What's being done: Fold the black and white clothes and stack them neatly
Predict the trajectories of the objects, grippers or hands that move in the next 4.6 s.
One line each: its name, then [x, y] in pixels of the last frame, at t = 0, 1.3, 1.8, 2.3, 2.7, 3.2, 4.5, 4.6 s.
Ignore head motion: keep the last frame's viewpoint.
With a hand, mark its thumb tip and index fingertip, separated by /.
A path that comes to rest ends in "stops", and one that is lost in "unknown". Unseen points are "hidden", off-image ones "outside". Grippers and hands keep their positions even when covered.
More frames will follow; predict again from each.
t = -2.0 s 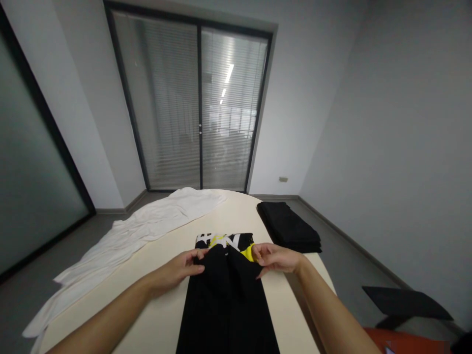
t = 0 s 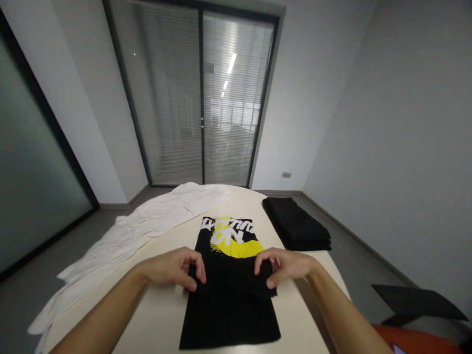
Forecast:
black T-shirt with yellow and white print: [230, 273] [231, 281] [230, 275] [231, 262] [230, 262] [230, 261] [231, 269] [232, 270]
left hand: [197, 295]/[200, 282] [204, 253]/[205, 248] [203, 241]/[210, 236] [206, 290]/[214, 272] [183, 295]/[205, 281] [202, 263]/[209, 264] [218, 302]/[228, 259] [217, 297]/[226, 257]
right hand: [268, 291]/[255, 277] [262, 261]/[252, 263] [255, 238]/[249, 236] [246, 279]/[244, 270] [271, 315]/[249, 283] [267, 279]/[250, 266] [228, 266]/[224, 240] [229, 265]/[224, 242]

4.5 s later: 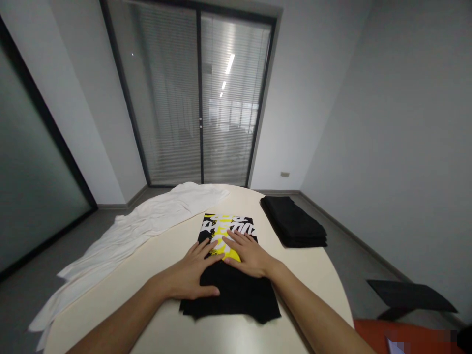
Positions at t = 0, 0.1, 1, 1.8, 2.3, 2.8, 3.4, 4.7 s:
black T-shirt with yellow and white print: [229, 265] [230, 266] [230, 255] [232, 245] [233, 247] [236, 242] [236, 244] [233, 252]
left hand: [217, 297]/[226, 256] [216, 292]/[224, 254] [209, 294]/[214, 291] [214, 247]/[213, 246] [208, 246]/[210, 244] [215, 248]/[213, 226] [209, 244]/[213, 236] [213, 254]/[217, 234]
right hand: [226, 262]/[222, 238] [227, 262]/[223, 239] [247, 300]/[243, 287] [270, 297]/[249, 257] [260, 262]/[257, 257] [256, 232]/[255, 241] [256, 226]/[254, 229] [236, 241]/[239, 231]

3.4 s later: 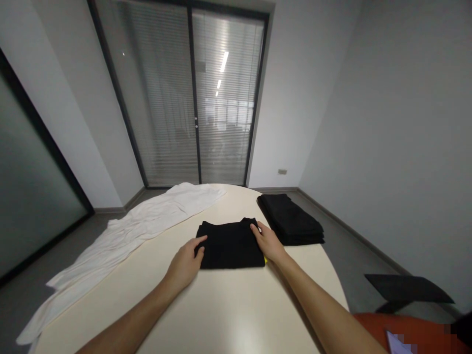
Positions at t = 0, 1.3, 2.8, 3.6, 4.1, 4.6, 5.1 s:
black T-shirt with yellow and white print: [230, 245] [228, 254] [255, 238] [286, 208] [287, 209] [286, 210] [290, 210]
left hand: [203, 246]/[207, 237] [207, 256]/[212, 235] [220, 257]/[216, 241] [220, 256]/[216, 240] [219, 257]/[216, 240] [198, 236]/[196, 227] [166, 227]/[169, 220]
right hand: [251, 225]/[250, 229] [231, 242]/[234, 231] [259, 218]/[264, 221] [288, 192]/[292, 197] [290, 195]/[296, 194] [272, 203]/[277, 197] [242, 229]/[240, 224]

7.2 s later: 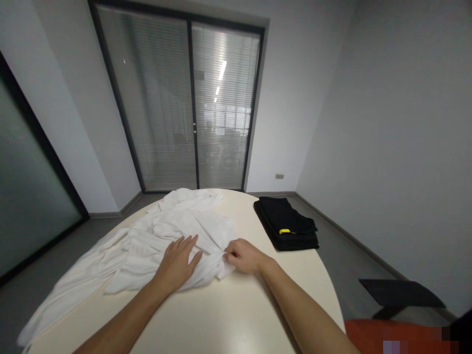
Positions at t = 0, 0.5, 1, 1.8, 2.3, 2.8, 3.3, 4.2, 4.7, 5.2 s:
white T-shirt: [176, 252] [194, 286] [195, 289] [202, 286] [204, 281] [195, 291] [197, 290] [198, 280] [199, 287] [199, 272]
left hand: [199, 250]/[198, 237] [211, 263]/[219, 256] [206, 255]/[203, 231] [207, 259]/[207, 237] [196, 243]/[196, 232] [210, 249]/[215, 245] [201, 247]/[207, 245] [180, 230]/[184, 233] [204, 264]/[204, 242] [186, 235]/[189, 226]
right hand: [225, 256]/[230, 266] [230, 244]/[229, 230] [215, 259]/[212, 243] [250, 219]/[249, 226] [262, 212]/[260, 217] [220, 248]/[213, 246] [225, 262]/[218, 238] [242, 223]/[241, 224] [239, 232]/[229, 240] [244, 239]/[241, 232]

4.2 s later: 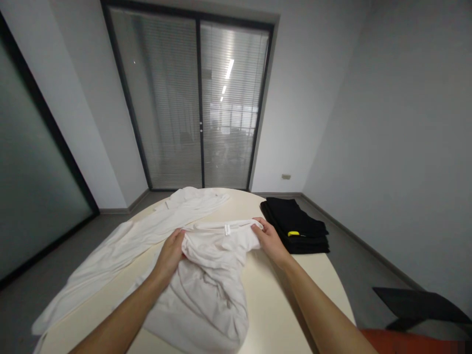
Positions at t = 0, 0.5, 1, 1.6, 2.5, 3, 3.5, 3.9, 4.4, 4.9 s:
white T-shirt: [206, 280] [208, 287] [208, 273] [210, 271] [204, 252] [204, 254] [207, 253] [212, 249] [212, 242] [217, 237]
left hand: [189, 229]/[192, 232] [212, 264]/[212, 242] [195, 234]/[197, 226] [216, 272]/[223, 255] [195, 236]/[188, 223] [195, 234]/[198, 232] [200, 242]/[194, 224] [206, 248]/[209, 244] [181, 225]/[179, 221] [197, 242]/[200, 238]
right hand: [251, 225]/[250, 225] [249, 233]/[237, 241] [254, 241]/[250, 234] [240, 257]/[245, 220] [248, 245]/[255, 222] [246, 245]/[243, 240] [253, 234]/[252, 231] [233, 254]/[228, 243] [251, 227]/[249, 222] [241, 239]/[236, 235]

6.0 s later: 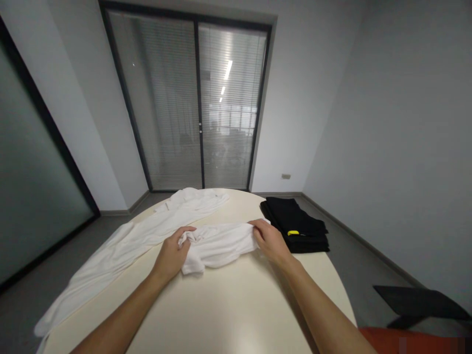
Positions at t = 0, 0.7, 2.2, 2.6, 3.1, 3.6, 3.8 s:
white T-shirt: [219, 245] [226, 291] [222, 293] [221, 292] [222, 283] [222, 282] [220, 276]
left hand: [191, 239]/[195, 230] [200, 280]/[219, 275] [187, 238]/[186, 228] [182, 234]/[182, 235] [184, 231]/[181, 226] [179, 231]/[178, 234] [180, 223]/[178, 221]
right hand: [255, 229]/[246, 224] [249, 264]/[243, 253] [251, 240]/[247, 225] [257, 252]/[257, 250] [263, 224]/[260, 223] [267, 220]/[265, 223] [270, 213]/[267, 213]

